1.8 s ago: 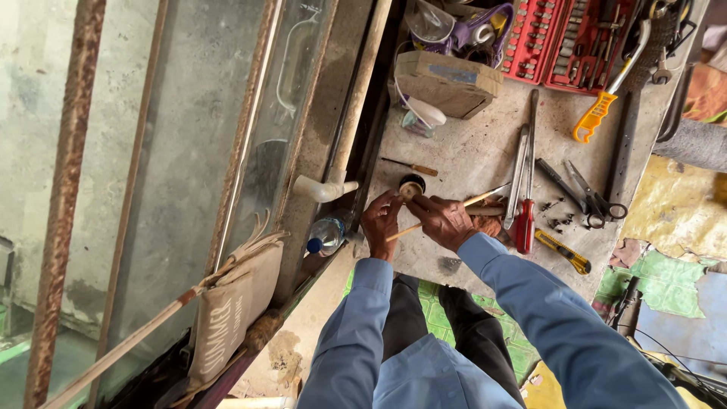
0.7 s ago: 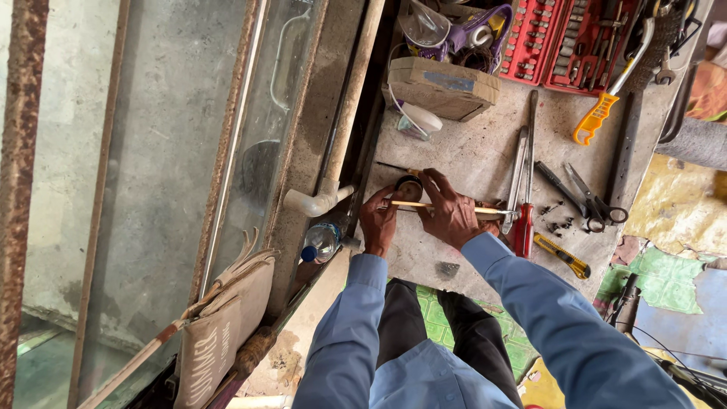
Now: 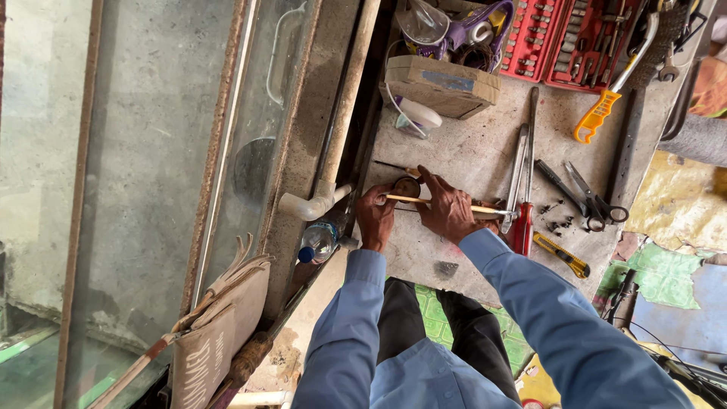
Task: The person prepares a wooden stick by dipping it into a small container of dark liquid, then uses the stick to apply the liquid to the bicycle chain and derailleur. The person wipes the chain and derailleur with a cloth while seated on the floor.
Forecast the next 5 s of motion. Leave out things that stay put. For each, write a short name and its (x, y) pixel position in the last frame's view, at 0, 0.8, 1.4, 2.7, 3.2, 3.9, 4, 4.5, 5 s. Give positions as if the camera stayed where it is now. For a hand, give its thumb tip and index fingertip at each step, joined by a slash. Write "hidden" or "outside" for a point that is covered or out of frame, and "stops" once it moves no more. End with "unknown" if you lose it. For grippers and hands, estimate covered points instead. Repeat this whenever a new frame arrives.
thin wooden brush stick: (448, 204) (548, 216) (643, 241) (687, 301) outside outside outside outside outside
small round tin with lid: (406, 189) hidden hidden hidden hidden (485, 244) (485, 244) hidden hidden
left hand: (401, 188)/(395, 182) (414, 168)/(407, 163) (413, 138)/(396, 147) (430, 126)/(386, 125) (465, 142)/(421, 136) (602, 299)/(581, 275) (599, 304)/(580, 282) (709, 313)/(689, 291) outside/(719, 245)
right hand: (418, 204)/(422, 164) (554, 193)/(526, 177) (722, 244)/(657, 243) (723, 323)/(688, 286) outside outside outside outside outside

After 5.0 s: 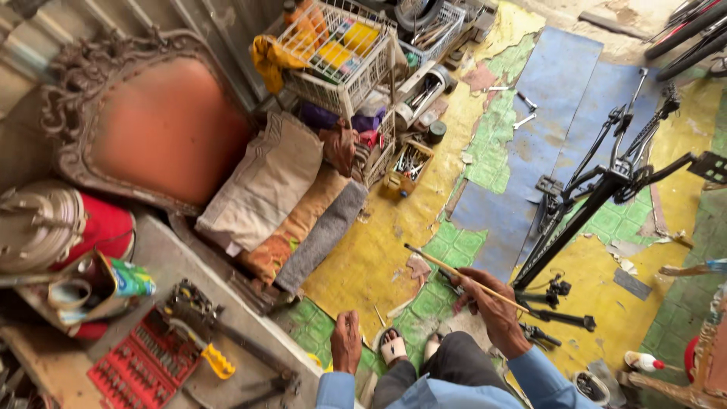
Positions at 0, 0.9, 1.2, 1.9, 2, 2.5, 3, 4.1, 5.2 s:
thin wooden brush stick: (467, 279) (532, 190) (533, 152) (546, 87) (550, 80) (625, 18) outside outside outside
left hand: (354, 313)/(352, 315) (372, 248)/(370, 255) (389, 197)/(386, 204) (430, 116)/(425, 125) (438, 105)/(433, 114) (495, 39)/(486, 50) outside outside outside
right hand: (468, 281)/(461, 272) (529, 191)/(524, 188) (530, 155)/(528, 153) (553, 94)/(546, 94) (560, 86)/(552, 86) (618, 23)/(610, 28) outside outside outside

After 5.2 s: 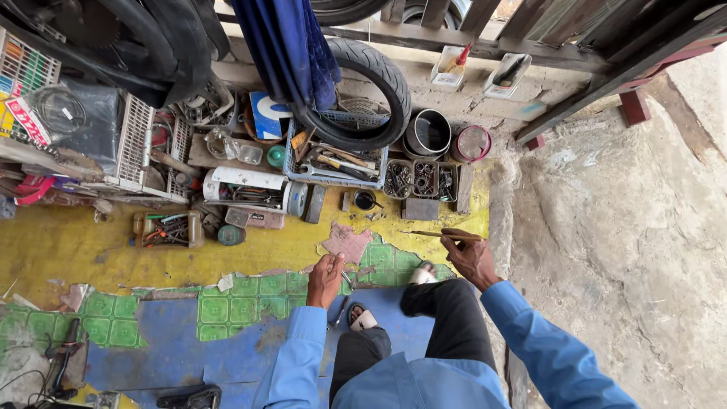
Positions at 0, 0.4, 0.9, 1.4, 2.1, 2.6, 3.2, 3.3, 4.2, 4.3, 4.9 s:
thin wooden brush stick: (445, 235) (452, 217) (416, 209) (379, 200) (352, 192) (338, 196) stops
left hand: (342, 254)/(339, 264) (364, 246)/(361, 254) (372, 245)/(372, 252) (359, 232)/(358, 240) (347, 195)/(345, 197) (339, 194)/(338, 197) (331, 203)/(336, 201) (330, 205)/(334, 203) (324, 200)/(328, 198) stops
right hand: (443, 240)/(443, 232) (449, 220)/(448, 215) (412, 210)/(412, 206) (374, 200)/(374, 198) (353, 200)/(355, 199) (366, 201)/(365, 201) (356, 201)/(361, 205) (354, 200)/(358, 205) (355, 203)/(355, 198) stops

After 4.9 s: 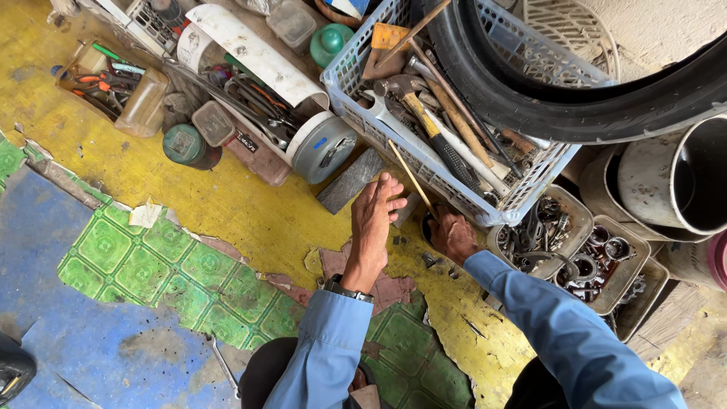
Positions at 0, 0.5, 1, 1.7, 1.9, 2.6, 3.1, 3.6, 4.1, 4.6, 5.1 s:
left hand: (382, 178)/(393, 177) (368, 177)/(395, 179) (367, 178)/(395, 180) (373, 174)/(413, 177) (363, 178)/(413, 180) (373, 191)/(429, 193) (373, 195)/(427, 194) (382, 195)/(435, 187) (399, 197)/(480, 203) (401, 197)/(477, 204) (393, 196)/(468, 201)
right hand: (428, 220)/(436, 206) (439, 242)/(435, 222) (443, 245)/(436, 235) (468, 229)/(456, 223) (459, 231)/(442, 217) (454, 223)/(448, 213) (460, 227)/(454, 221) (465, 217)/(459, 224) (463, 212)/(457, 211) (467, 204)/(459, 212) (463, 203)/(454, 213)

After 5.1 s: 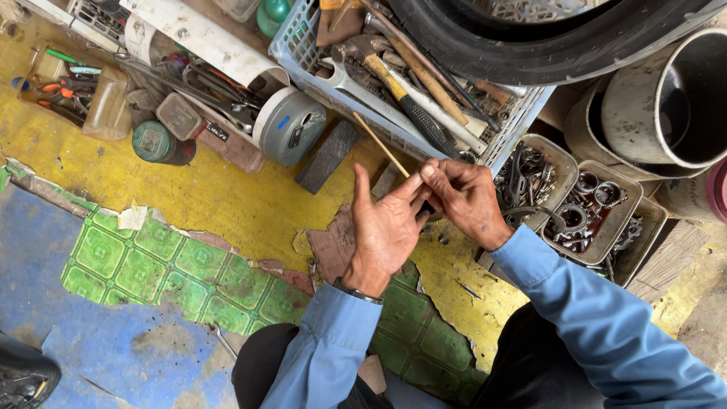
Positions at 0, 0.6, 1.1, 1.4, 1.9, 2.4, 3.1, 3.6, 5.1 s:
left hand: (350, 170)/(432, 165) (363, 168)/(443, 184) (401, 170)/(415, 165) (407, 168)/(416, 172) (458, 200)/(464, 177) (442, 196)/(461, 189) (375, 189)/(395, 165) (472, 222)/(469, 213) (480, 220)/(457, 222)
right hand: (427, 168)/(420, 179) (437, 161)/(431, 177) (500, 128)/(435, 135) (496, 130)/(426, 148) (462, 182)/(427, 198) (454, 198)/(434, 221) (459, 158)/(409, 179) (472, 146)/(439, 156) (459, 149)/(438, 171)

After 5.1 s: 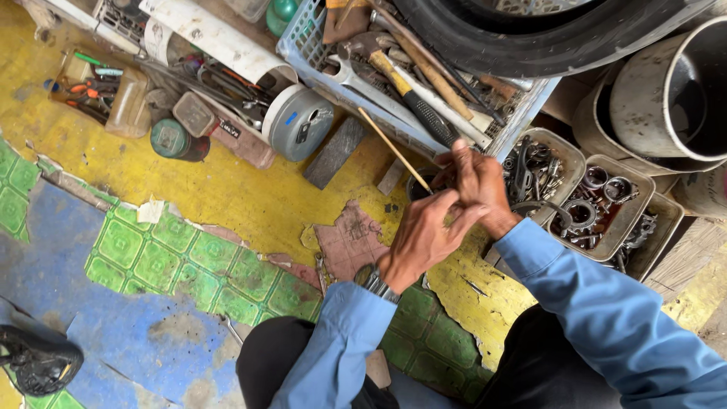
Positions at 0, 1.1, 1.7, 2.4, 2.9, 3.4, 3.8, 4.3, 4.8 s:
left hand: (479, 214)/(458, 216) (505, 208)/(487, 197) (519, 205)/(501, 203) (491, 205)/(490, 214) (457, 176)/(458, 169) (437, 173)/(451, 192) (427, 172)/(423, 155) (417, 173)/(418, 165) (412, 172)/(416, 169)
right hand: (461, 143)/(441, 166) (520, 130)/(476, 139) (532, 139)/(489, 146) (498, 165)/(490, 119) (518, 146)/(456, 145) (507, 156)/(450, 156) (475, 179)/(451, 173) (411, 247)/(411, 202) (423, 229)/(422, 210)

